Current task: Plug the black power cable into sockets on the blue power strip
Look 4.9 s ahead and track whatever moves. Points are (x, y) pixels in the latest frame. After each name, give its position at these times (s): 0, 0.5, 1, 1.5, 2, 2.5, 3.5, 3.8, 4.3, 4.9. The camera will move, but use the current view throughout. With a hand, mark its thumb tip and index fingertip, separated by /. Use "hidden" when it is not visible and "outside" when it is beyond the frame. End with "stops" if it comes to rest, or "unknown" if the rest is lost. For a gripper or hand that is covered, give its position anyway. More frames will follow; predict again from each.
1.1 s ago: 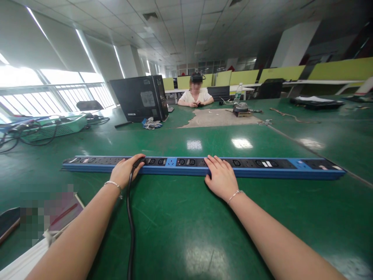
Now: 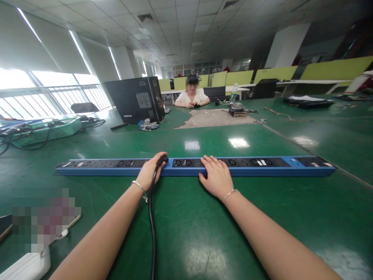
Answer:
black power cable with plug: (151, 214) (153, 216) (153, 214) (152, 213) (175, 210) (184, 213) (186, 215) (187, 215) (188, 214) (266, 225)
left hand: (165, 162)/(167, 153) (169, 164)/(172, 158) (169, 165)/(170, 158) (165, 160)/(166, 154) (193, 160)/(194, 152) (201, 161)/(201, 155) (193, 167)/(192, 157) (195, 168)/(193, 158) (196, 169)/(193, 159) (203, 173)/(193, 158)
right hand: (202, 173)/(201, 160) (204, 173)/(201, 159) (211, 173)/(210, 158) unknown

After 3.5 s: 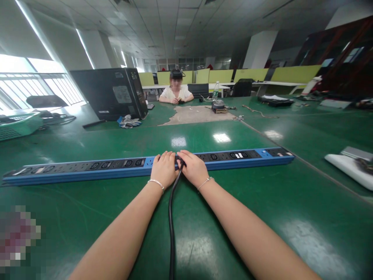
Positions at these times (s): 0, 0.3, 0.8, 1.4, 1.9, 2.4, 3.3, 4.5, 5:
black power cable with plug: (170, 213) (171, 212) (172, 212) (242, 212) (247, 213) (243, 218) (241, 214) (287, 216) (284, 216)
left hand: (177, 164)/(176, 154) (179, 165)/(177, 156) (180, 166)/(177, 156) (187, 170)/(177, 155) stops
right hand: (180, 162)/(176, 154) (182, 161)/(177, 154) (182, 161)/(177, 155) (223, 147)/(221, 141) (229, 152)/(225, 146) (226, 157)/(221, 151) (224, 154)/(224, 150) (257, 148)/(260, 151) (255, 151)/(257, 150)

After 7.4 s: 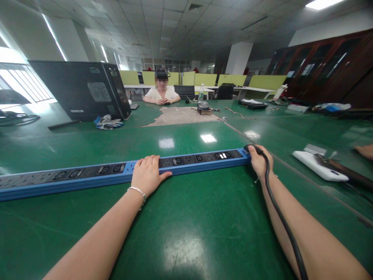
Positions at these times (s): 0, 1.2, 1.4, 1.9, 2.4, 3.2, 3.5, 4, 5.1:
black power cable with plug: (276, 208) (270, 211) (272, 212) (272, 211) (269, 211) (263, 211) (263, 214) (263, 213) (249, 211)
right hand: (250, 146)/(250, 148) (247, 153)/(246, 149) (246, 152)/(246, 149) (243, 149)/(244, 144) (240, 149)/(239, 145) (238, 152)/(237, 147) (238, 152)/(237, 148) (239, 152)/(237, 148) (217, 149)/(214, 146)

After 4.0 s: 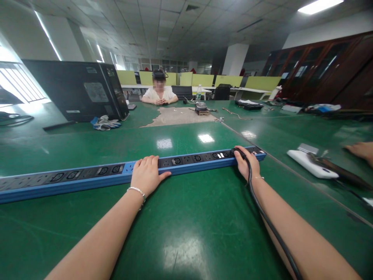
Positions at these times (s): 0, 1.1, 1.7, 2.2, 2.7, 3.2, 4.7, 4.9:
black power cable with plug: (259, 210) (247, 209) (230, 212) (229, 213) (237, 209) (210, 213) (170, 219) (172, 221)
right hand: (236, 152)/(234, 148) (215, 149)/(213, 146) (208, 155)/(204, 150) (208, 157)/(205, 151) (217, 151)/(217, 144) (177, 155)/(175, 150) (179, 170)/(170, 159) (181, 170)/(174, 160)

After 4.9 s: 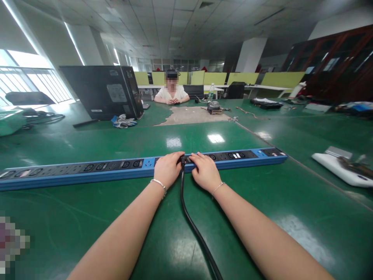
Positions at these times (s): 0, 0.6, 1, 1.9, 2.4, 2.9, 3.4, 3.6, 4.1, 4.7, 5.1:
black power cable with plug: (187, 216) (186, 215) (170, 210) (140, 220) (140, 216) (141, 220) (125, 217) (87, 230) (96, 232) (100, 229) (102, 229)
left hand: (181, 162)/(184, 155) (184, 161)/(183, 155) (159, 147)/(154, 140) (150, 164)/(151, 158) (152, 164)/(152, 157) (152, 164)/(152, 157) (120, 146)/(117, 139) (99, 158)/(99, 152) (114, 166)/(115, 159) stops
right hand: (195, 168)/(189, 158) (194, 169)/(187, 157) (194, 169)/(187, 157) (194, 169)/(188, 157) (187, 169)/(183, 160) stops

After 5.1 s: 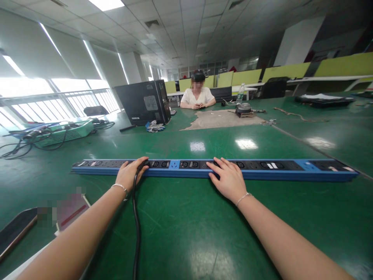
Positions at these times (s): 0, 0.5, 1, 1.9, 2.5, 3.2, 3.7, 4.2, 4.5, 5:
black power cable with plug: (136, 215) (127, 210) (157, 212) (161, 211) (153, 202) (190, 211) (193, 211) stops
left hand: (146, 166)/(147, 158) (144, 157)/(144, 150) (174, 162)/(174, 156) (177, 167)/(176, 159) (171, 155)/(170, 149) (207, 160)/(207, 155) (208, 161)/(206, 157) (209, 165)/(208, 158) (208, 167)/(209, 159) (200, 166)/(201, 160)
right hand: (211, 173)/(207, 164) (211, 173)/(207, 164) (211, 173)/(206, 164) (215, 175)/(215, 161) (215, 175)/(215, 161) (214, 175)/(214, 161) (214, 175)/(214, 161) (214, 175)/(214, 161) (213, 173)/(210, 160) (202, 164)/(203, 163)

